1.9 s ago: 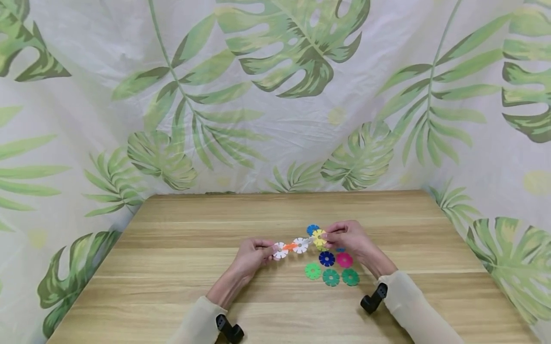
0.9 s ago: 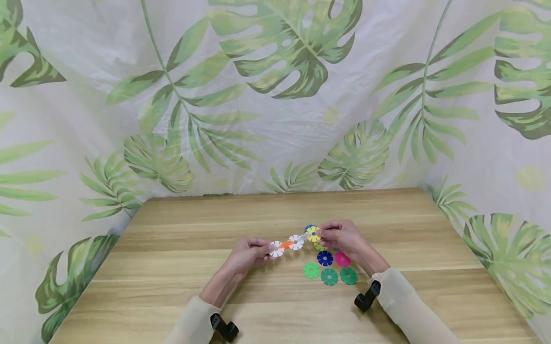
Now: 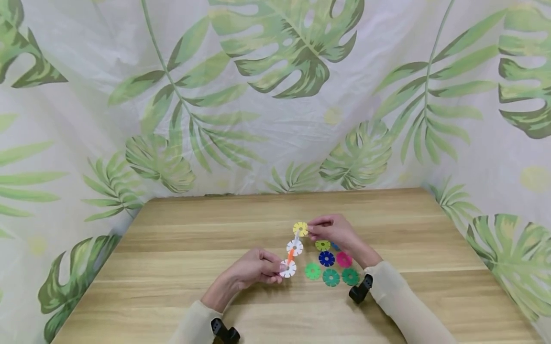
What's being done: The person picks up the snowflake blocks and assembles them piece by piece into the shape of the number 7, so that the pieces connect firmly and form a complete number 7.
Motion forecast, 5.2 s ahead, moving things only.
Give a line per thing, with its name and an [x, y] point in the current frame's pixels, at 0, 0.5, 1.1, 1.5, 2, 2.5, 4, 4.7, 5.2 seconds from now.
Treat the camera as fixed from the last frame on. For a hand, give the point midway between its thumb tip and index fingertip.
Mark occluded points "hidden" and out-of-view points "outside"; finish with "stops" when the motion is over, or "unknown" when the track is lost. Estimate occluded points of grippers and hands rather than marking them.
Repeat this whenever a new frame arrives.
white, orange and yellow snowflake block chain: [294, 247] [286, 239] [282, 238] [281, 236] [281, 235] [280, 235] [280, 235] [282, 234] [284, 232]
dark green snowflake block: [350, 276] [350, 276] [350, 276] [350, 276] [350, 276] [349, 277] [349, 278] [329, 258] [317, 249]
left hand: [276, 268] [272, 261] [268, 259] [269, 258] [268, 257] [269, 256] [268, 257] [271, 255] [272, 251]
right hand: [297, 226] [314, 234] [325, 260] [330, 269] [331, 275] [334, 277] [342, 277] [323, 255] [311, 248]

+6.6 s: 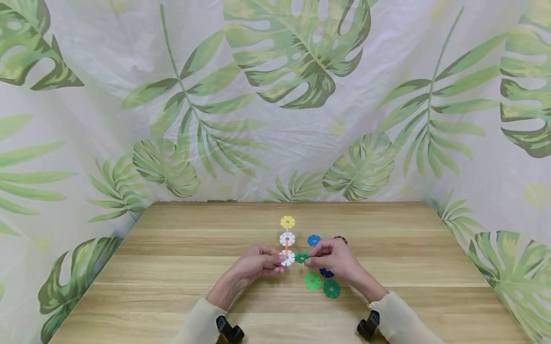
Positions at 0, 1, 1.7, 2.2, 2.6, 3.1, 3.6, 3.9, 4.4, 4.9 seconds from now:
dark green snowflake block: [302, 258] [300, 258] [299, 256] [297, 258] [292, 258] stops
right hand: [297, 259] [296, 259] [295, 259] [293, 261] [305, 262] [327, 270] [332, 272] stops

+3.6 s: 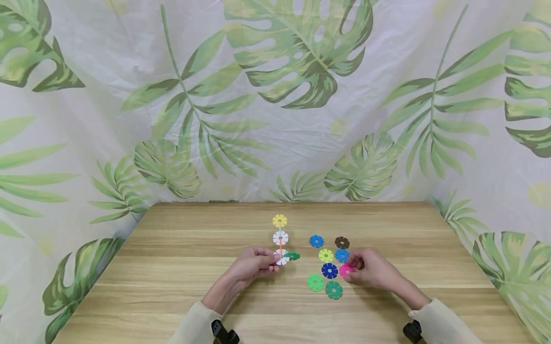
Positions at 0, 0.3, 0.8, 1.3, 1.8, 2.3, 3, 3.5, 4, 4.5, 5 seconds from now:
pink snowflake block: [347, 271] [346, 271] [348, 272] [347, 273] [341, 266] [332, 258] [316, 260] stops
left hand: [271, 258] [271, 257] [271, 258] [272, 259] [274, 259] [274, 258] [274, 258] [278, 260] [277, 260] [281, 263] [282, 263]
right hand: [335, 273] [336, 273] [338, 273] [338, 272] [332, 262] [325, 254] [310, 258] [306, 258] stops

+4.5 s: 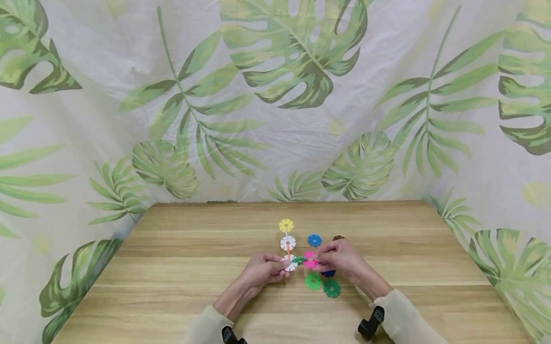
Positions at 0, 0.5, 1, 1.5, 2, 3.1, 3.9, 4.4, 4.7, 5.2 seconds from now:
white, orange and yellow snowflake block chain: [288, 243] [287, 243] [287, 238] [281, 237] [278, 236] [279, 238] stops
brown snowflake block: [339, 239] [339, 239] [339, 239] [339, 239] [339, 240] [341, 238] [338, 241] [327, 249] [323, 253] [317, 255]
right hand: [303, 256] [303, 257] [309, 249] [324, 234] [324, 239] [329, 240] [330, 239] [321, 247] [316, 252] [311, 256]

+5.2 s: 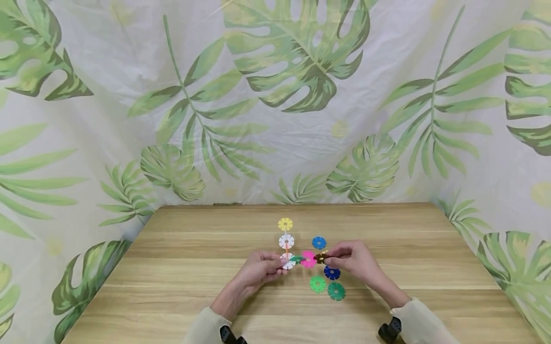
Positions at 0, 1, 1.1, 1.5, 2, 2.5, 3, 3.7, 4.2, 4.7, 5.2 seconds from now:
white, orange and yellow snowflake block chain: [287, 242] [285, 246] [285, 246] [284, 244] [283, 244] [282, 234] [275, 229] stops
dark green snowflake block: [297, 259] [294, 263] [294, 263] [293, 262] [293, 260] [288, 249] [279, 247] stops
pink snowflake block: [308, 259] [307, 263] [306, 263] [305, 264] [305, 261] [299, 252] [291, 252] stops
brown snowflake block: [321, 257] [319, 261] [319, 261] [317, 262] [316, 258] [309, 252] [302, 254] stops
right hand: [315, 258] [313, 263] [312, 263] [310, 264] [308, 262] [302, 256] [301, 255] [329, 257] [333, 255] stops

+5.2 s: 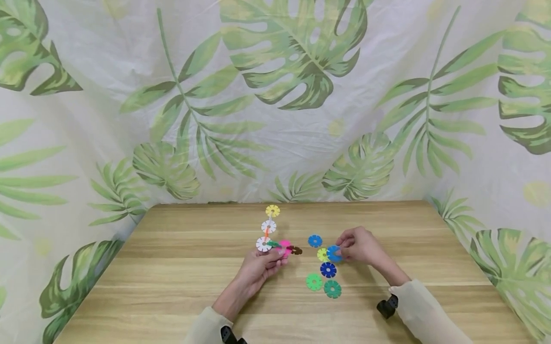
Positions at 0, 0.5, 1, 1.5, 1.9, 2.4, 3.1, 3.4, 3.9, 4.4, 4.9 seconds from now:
blue snowflake block: [334, 253] [320, 256] [316, 253] [313, 256] [309, 258] [307, 255] [301, 255] stops
right hand: [327, 250] [313, 252] [310, 250] [306, 252] [303, 257] [301, 253] [307, 246] [305, 240] stops

